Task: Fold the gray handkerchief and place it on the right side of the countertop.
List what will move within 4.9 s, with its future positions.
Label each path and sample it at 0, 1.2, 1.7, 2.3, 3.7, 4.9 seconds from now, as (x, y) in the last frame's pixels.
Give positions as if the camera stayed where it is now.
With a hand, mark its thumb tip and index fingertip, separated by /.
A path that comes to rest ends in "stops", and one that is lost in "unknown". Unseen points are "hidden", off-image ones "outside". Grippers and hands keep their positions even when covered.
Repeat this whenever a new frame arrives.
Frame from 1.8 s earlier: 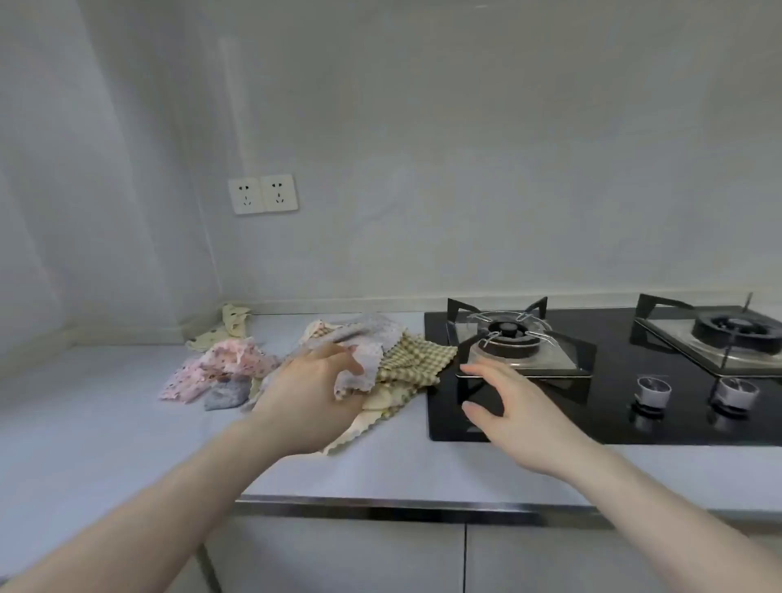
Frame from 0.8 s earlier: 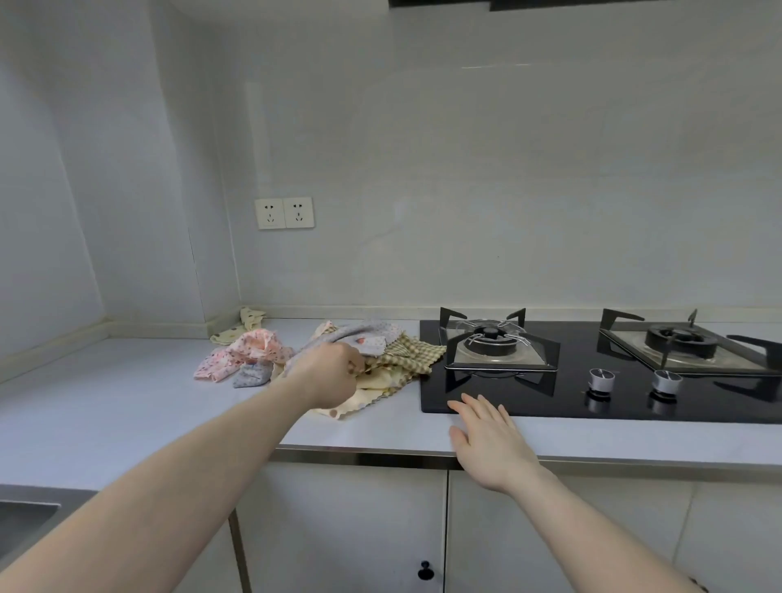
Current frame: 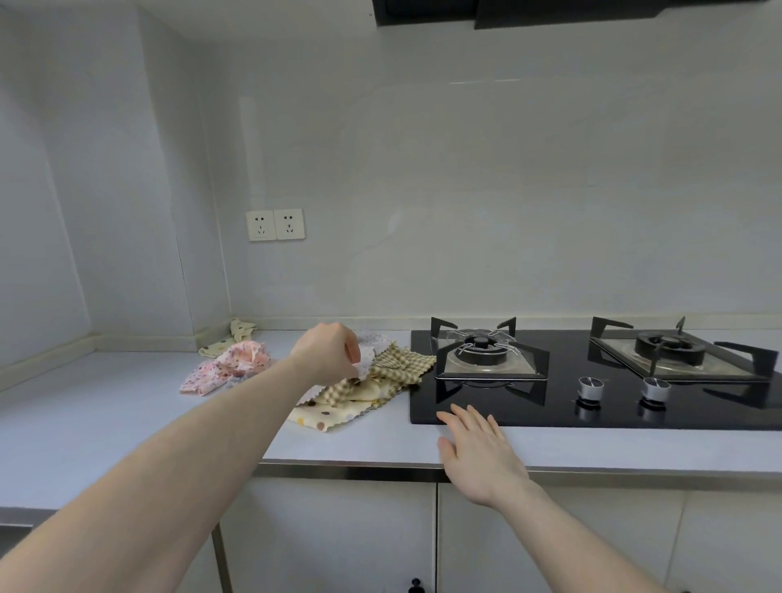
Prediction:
gray dotted handkerchief: (360, 356) (421, 388) (499, 433) (474, 424) (474, 428) (463, 420)
left hand: (355, 372)/(356, 364) (443, 228)/(431, 238) (424, 309)/(417, 321) (411, 340)/(412, 348) (413, 405)/(407, 395) (417, 417)/(423, 403)
right hand: (446, 431)/(440, 405) (472, 336)/(474, 340) (558, 337)/(554, 349) (525, 354)/(527, 360) (546, 421)/(540, 410) (477, 376)/(480, 370)

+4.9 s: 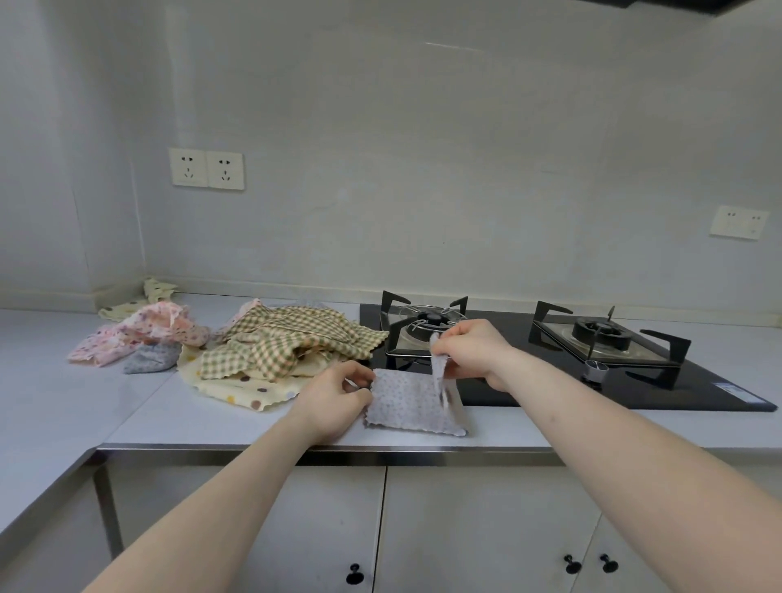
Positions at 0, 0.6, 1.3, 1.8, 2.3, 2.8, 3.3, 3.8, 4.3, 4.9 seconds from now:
gray dotted handkerchief: (418, 399) (405, 397) (406, 398) (401, 387) (395, 404) (401, 405) (405, 377) (610, 220) outside outside
left hand: (368, 395)/(375, 381) (361, 377)/(367, 366) (385, 374)/(379, 371) (368, 374)/(382, 352) (367, 384)/(370, 398) (377, 390)/(377, 390) (382, 379)/(384, 373) (586, 196)/(565, 217) outside outside
right hand: (436, 353)/(439, 347) (420, 358)/(419, 348) (436, 381)/(432, 356) (438, 380)/(434, 369) (429, 409)/(417, 418) (417, 412)/(414, 398) (434, 397)/(440, 378) (648, 231)/(643, 230) outside outside

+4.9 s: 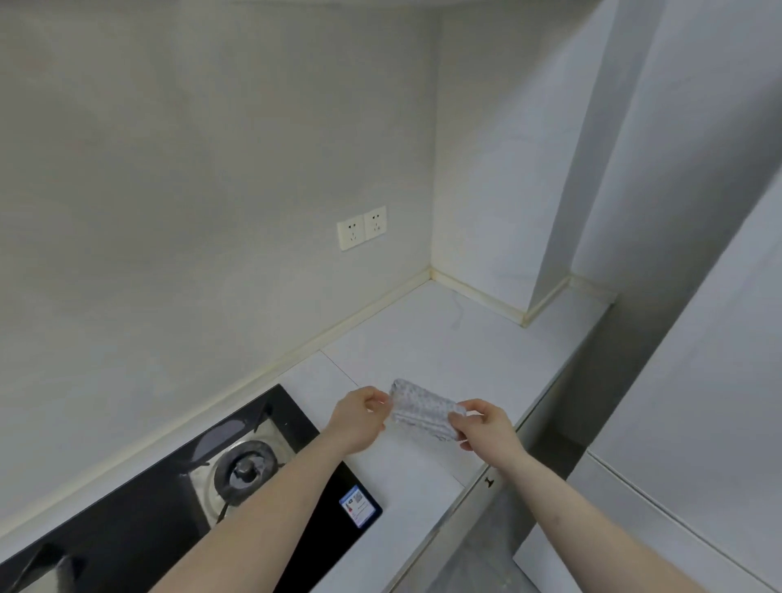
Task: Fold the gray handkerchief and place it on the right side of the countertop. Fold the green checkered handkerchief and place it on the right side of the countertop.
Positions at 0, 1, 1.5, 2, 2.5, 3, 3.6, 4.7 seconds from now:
gray dotted handkerchief: (425, 410) (447, 296) (448, 293) (439, 286) (443, 286) (443, 286) hidden hidden
left hand: (389, 401)/(389, 402) (389, 364)/(379, 352) (395, 378)/(378, 349) (392, 377)/(377, 346) (405, 402)/(393, 379) (343, 591)/(314, 553) outside outside
right hand: (451, 415)/(455, 417) (459, 305)/(460, 302) (453, 304)/(452, 299) (449, 290)/(449, 292) (449, 348)/(453, 340) (365, 508)/(347, 485) outside outside

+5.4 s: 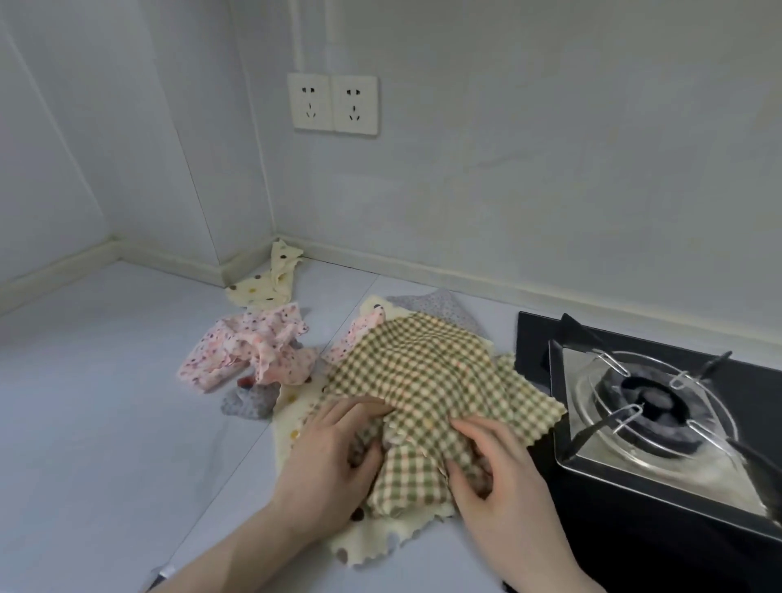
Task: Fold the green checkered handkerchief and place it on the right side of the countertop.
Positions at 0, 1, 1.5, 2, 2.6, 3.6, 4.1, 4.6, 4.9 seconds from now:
green checkered handkerchief: (418, 397) (460, 389) (538, 576) outside outside (563, 579) (567, 552) outside outside
left hand: (382, 442)/(393, 410) (375, 503)/(388, 481) outside unknown
right hand: (446, 467)/(446, 424) (517, 404)/(506, 427) unknown

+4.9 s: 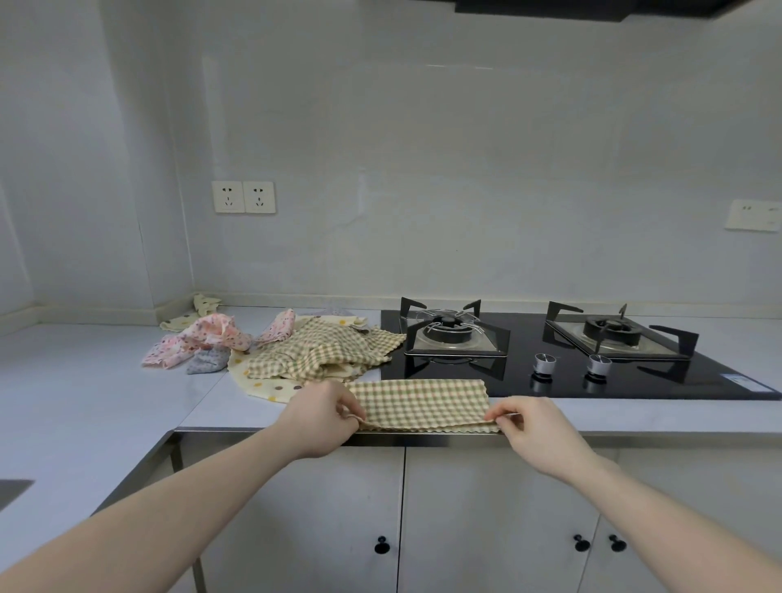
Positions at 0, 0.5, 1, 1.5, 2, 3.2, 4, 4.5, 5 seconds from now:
green checkered handkerchief: (422, 405) (418, 408) (420, 409) (413, 402) (379, 410) (368, 403) (381, 392) (380, 396) (373, 403)
left hand: (350, 417)/(364, 424) (349, 384)/(349, 395) (355, 391)/(354, 383) (352, 386)/(356, 383) (335, 385)/(352, 380) (345, 388)/(350, 373) (345, 383)/(349, 380) (345, 389)/(349, 391) (364, 381)/(343, 403)
right hand: (503, 418)/(485, 425) (495, 411)/(485, 408) (472, 392)/(477, 389) (442, 357)/(448, 353) (358, 374)/(359, 369) (391, 384)/(393, 385) (411, 390)/(404, 375) (417, 394)/(399, 391) (394, 395)/(398, 405)

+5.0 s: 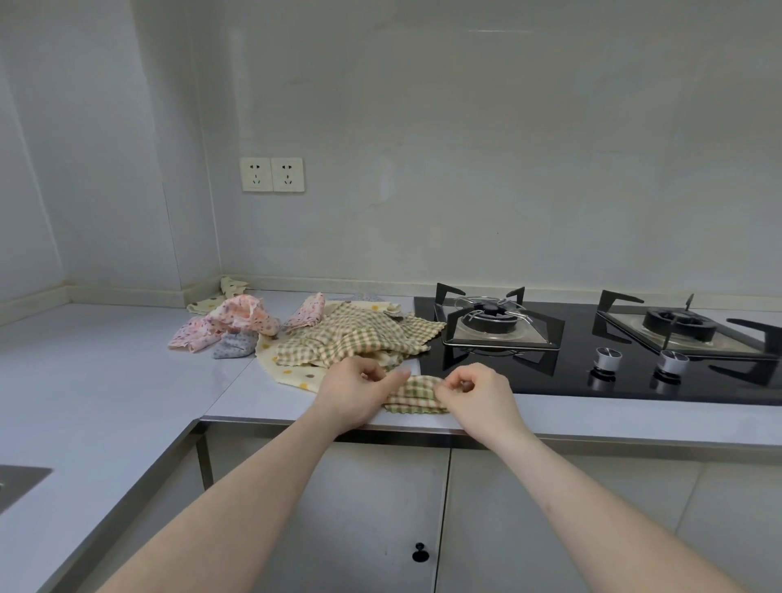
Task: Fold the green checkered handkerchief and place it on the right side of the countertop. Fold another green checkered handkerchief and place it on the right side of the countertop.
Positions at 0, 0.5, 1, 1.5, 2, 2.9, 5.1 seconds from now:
green checkered handkerchief: (415, 395) (420, 394) (420, 393) (443, 303) (675, 188) outside outside
left hand: (405, 370)/(381, 393) (409, 377)/(392, 390) (408, 395)/(402, 377) (424, 299)/(411, 297) (642, 172)/(656, 182) outside outside
right hand: (439, 387)/(444, 398) (441, 383)/(446, 396) (434, 406)/(435, 371) (458, 311)/(465, 307) (706, 194)/(707, 194) outside outside

